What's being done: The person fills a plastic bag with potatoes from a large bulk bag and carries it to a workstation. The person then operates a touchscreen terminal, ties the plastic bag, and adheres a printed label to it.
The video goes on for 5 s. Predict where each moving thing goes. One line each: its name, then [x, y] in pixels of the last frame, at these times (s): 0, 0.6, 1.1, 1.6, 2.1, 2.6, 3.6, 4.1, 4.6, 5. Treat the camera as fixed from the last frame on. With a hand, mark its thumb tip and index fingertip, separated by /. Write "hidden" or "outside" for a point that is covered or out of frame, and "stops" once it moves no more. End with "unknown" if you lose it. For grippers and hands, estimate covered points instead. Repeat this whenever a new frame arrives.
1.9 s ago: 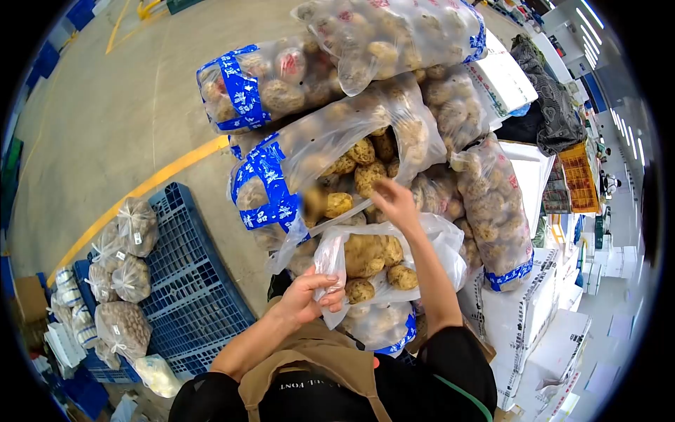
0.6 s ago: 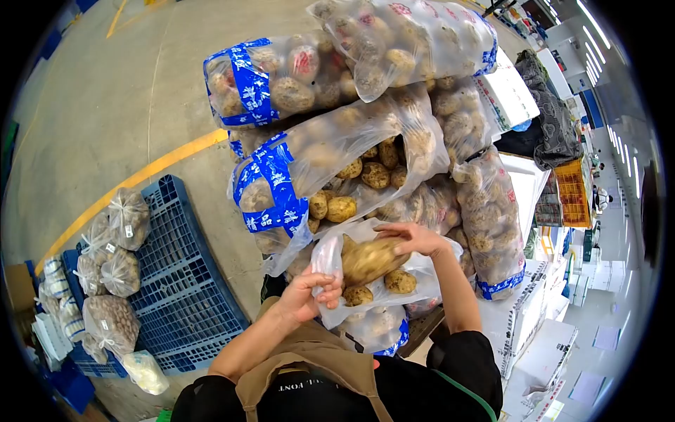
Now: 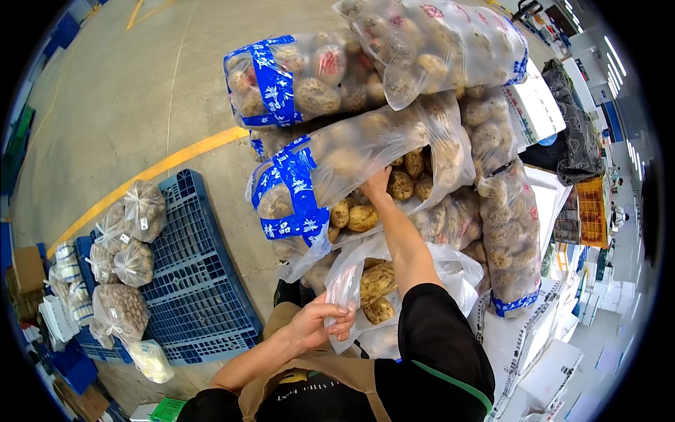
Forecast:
small clear plastic bag: [388, 285] [408, 296] [396, 292] [410, 289] [428, 277] [415, 283] [415, 286] [405, 279] [421, 279] [418, 279]
long muddy potato: [378, 280] [386, 295] [379, 284] [384, 281] [406, 268] hidden hidden hidden hidden hidden
round yellow-brown potato: hidden [416, 270] [395, 278] [402, 284] hidden hidden hidden hidden hidden hidden
large yellow potato: hidden hidden [363, 189] [406, 201] [450, 279] hidden hidden hidden hidden hidden
oval brown potato: hidden hidden hidden hidden hidden hidden [383, 194] [388, 187] [418, 301] [427, 298]
left hand: [344, 313]/[351, 304] [357, 301]/[364, 288] [351, 311]/[360, 292] [352, 299]/[361, 288] [370, 233]/[367, 237] [364, 271]/[375, 264] [366, 246]/[367, 257] [348, 245]/[353, 255] [382, 265]/[367, 296] [381, 268]/[377, 287]
right hand: [361, 179]/[366, 157] [429, 288]/[415, 246] [358, 195]/[364, 171] [424, 199]/[412, 179] [421, 226]/[418, 213] [411, 136]/[427, 140] [378, 179]/[388, 158] [386, 198]/[408, 171] [404, 248]/[405, 217] [421, 163]/[419, 148]

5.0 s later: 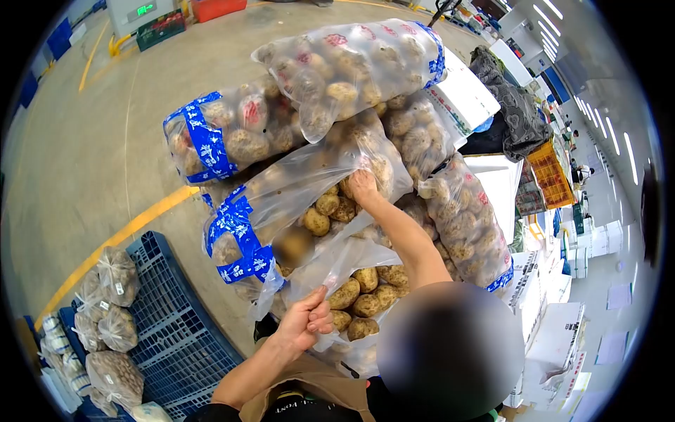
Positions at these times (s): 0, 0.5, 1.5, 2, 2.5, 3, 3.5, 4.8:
small clear plastic bag: [356, 289] [337, 296] [360, 300] [352, 285] [353, 276] [361, 274] [353, 276] [346, 288]
oval brown potato: [370, 304] [351, 307] hidden hidden hidden hidden hidden hidden
long yellow-brown potato: hidden [348, 189] [364, 305] [337, 284] [343, 274] hidden hidden hidden
left hand: [320, 287]/[318, 304] [302, 293]/[307, 297] [311, 274]/[314, 286] [302, 270]/[311, 270] [302, 269]/[307, 277] [299, 270]/[304, 278] [296, 272]/[302, 278] [300, 280]/[308, 283]
right hand: [354, 185]/[350, 171] [347, 189]/[342, 169] [372, 317]/[372, 280] [348, 175]/[353, 175] [344, 190]/[345, 183] [312, 184]/[317, 177] [309, 200]/[319, 189] [350, 228]/[357, 212]

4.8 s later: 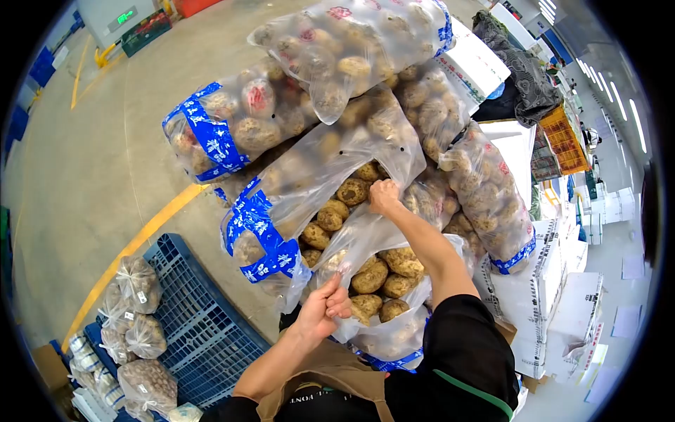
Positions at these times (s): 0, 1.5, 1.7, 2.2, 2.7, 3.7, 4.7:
small clear plastic bag: [382, 279] [376, 262] [370, 259] [390, 265] [413, 264] [394, 271] [379, 289]
large muddy potato: hidden hidden hidden [348, 189] [399, 279] hidden hidden
left hand: [333, 275]/[342, 278] [336, 264]/[344, 265] [334, 262]/[340, 263] [332, 256]/[332, 271] [376, 272]/[388, 267] [336, 290]/[348, 282] [347, 306]/[347, 293]
right hand: [374, 209]/[379, 192] [341, 162]/[343, 149] [343, 164]/[343, 150] [349, 199]/[347, 176] [404, 297]/[413, 256] [289, 199]/[296, 194] [386, 218]/[383, 205]

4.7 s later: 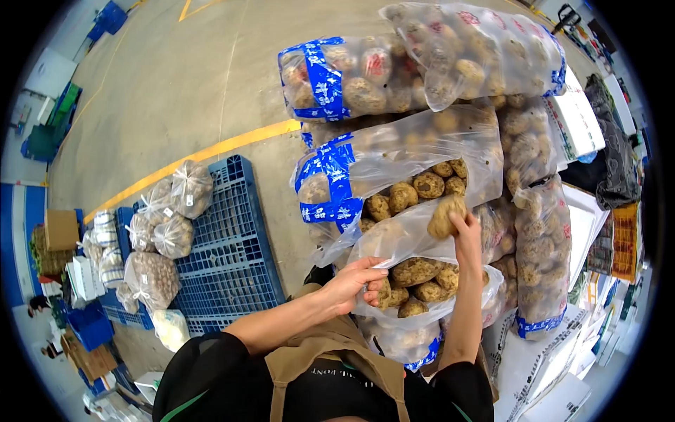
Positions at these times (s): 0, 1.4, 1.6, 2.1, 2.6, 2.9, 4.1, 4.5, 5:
small clear plastic bag: [420, 272] [405, 266] [399, 262] [439, 253] [431, 267] [434, 274] [432, 281] [438, 285] [433, 284]
torn-open bulk potato sack with blue tape: [399, 174] [402, 174] [408, 168] stops
smooth oval yellow potato: hidden hidden hidden [404, 185] [397, 194] [451, 207] hidden hidden hidden
large round yellow potato: hidden hidden hidden hidden hidden hidden [399, 188] [474, 297] hidden
left hand: [385, 272]/[389, 263] [396, 279]/[404, 281] [397, 287]/[407, 291] [392, 279]/[399, 284] [377, 277]/[377, 272] [377, 260]/[389, 272] [383, 328]/[411, 304] [389, 307]/[415, 284] [385, 327]/[415, 296]
right hand: [452, 215]/[454, 205] [401, 158]/[395, 164] [422, 147]/[417, 152] [349, 175]/[353, 173] [385, 194]/[416, 176] [472, 223]/[457, 202] [394, 166]/[415, 159] [497, 318]/[479, 264] [389, 211]/[381, 201]

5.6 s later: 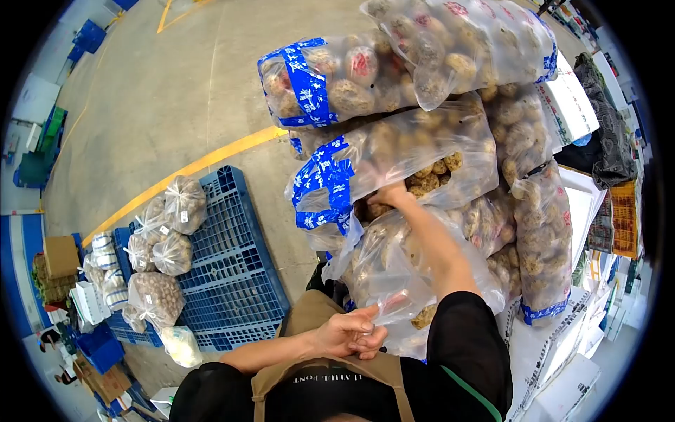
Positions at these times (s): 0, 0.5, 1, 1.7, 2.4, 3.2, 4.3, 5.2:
small clear plastic bag: [411, 279] [422, 279] [414, 271] [406, 278] [409, 282] [394, 270] [391, 282] [385, 285]
left hand: [370, 326]/[402, 300] [370, 326]/[398, 298] [362, 317]/[390, 294] [367, 330]/[397, 303] [371, 313]/[405, 291] [359, 304]/[393, 280] [372, 329]/[410, 296] [365, 320]/[401, 287]
right hand: [369, 196]/[368, 166] [362, 210]/[362, 204] [351, 198]/[357, 200] [363, 171]/[365, 161] [388, 206]/[394, 183] [371, 159]/[388, 143] [378, 179]/[373, 163] [358, 166]/[359, 146]

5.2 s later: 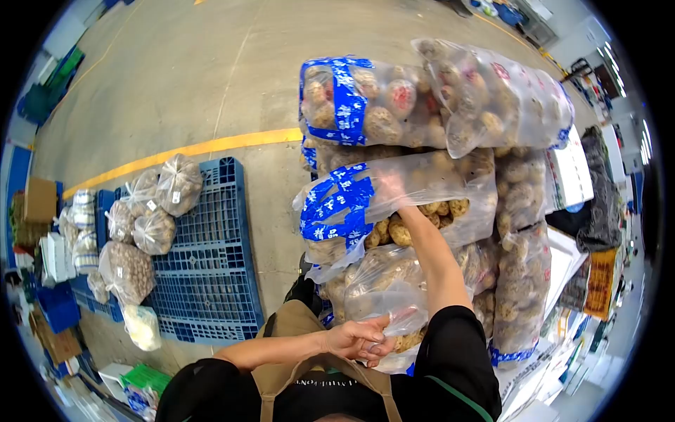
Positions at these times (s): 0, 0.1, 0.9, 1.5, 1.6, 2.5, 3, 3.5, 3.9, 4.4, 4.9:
small clear plastic bag: [401, 308] [398, 307] [448, 324] [450, 290] [451, 289] [468, 296] [449, 280] [449, 275] [448, 276] [437, 276] [433, 263]
torn-open bulk potato sack with blue tape: [397, 206] [397, 206] [397, 206] [397, 206] [397, 206] [397, 206] [403, 204] [409, 204] [412, 199] stops
yellow-brown potato: hidden hidden hidden hidden [447, 213] [463, 308] hidden hidden hidden hidden hidden
left hand: [383, 338]/[411, 312] [385, 342]/[413, 313] [405, 341]/[427, 325] [409, 306]/[430, 282] [411, 303]/[432, 284] [416, 300]/[431, 290] [410, 303]/[433, 284] [415, 303]/[438, 287] [416, 302]/[440, 296] [415, 302]/[436, 286] [408, 291]/[430, 282]
right hand: [372, 192]/[376, 172] [380, 199]/[391, 182] [445, 303]/[445, 282] [446, 213]/[455, 195] [443, 221]/[451, 199] [473, 303]/[467, 269] [474, 218]/[478, 214] [483, 222]/[485, 217] [435, 225]/[437, 219] [453, 191]/[465, 186] [451, 162]/[476, 166]

